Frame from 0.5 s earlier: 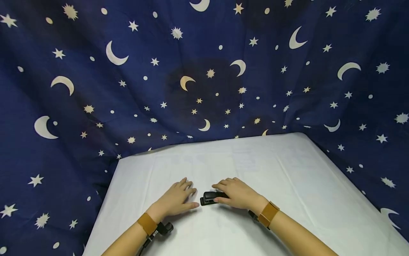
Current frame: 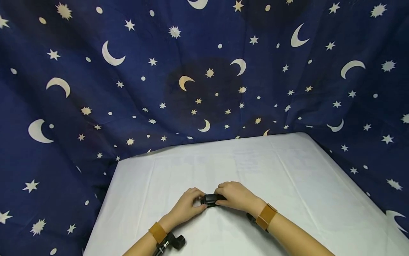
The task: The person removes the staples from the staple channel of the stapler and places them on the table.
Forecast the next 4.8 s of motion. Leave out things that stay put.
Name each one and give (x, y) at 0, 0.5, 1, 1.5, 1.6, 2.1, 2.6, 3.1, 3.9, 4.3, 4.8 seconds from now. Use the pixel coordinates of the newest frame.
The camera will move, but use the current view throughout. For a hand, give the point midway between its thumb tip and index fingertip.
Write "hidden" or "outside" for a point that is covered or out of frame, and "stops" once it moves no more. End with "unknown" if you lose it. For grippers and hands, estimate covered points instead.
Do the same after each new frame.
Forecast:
left hand: (214, 203) (213, 204) (214, 203) (213, 201) (214, 200) (216, 199) (216, 199) (216, 198) (221, 199) (218, 196) (215, 192)
right hand: (222, 202) (222, 201) (233, 193) (247, 198) (247, 198) (232, 196) (228, 196) (232, 195) stops

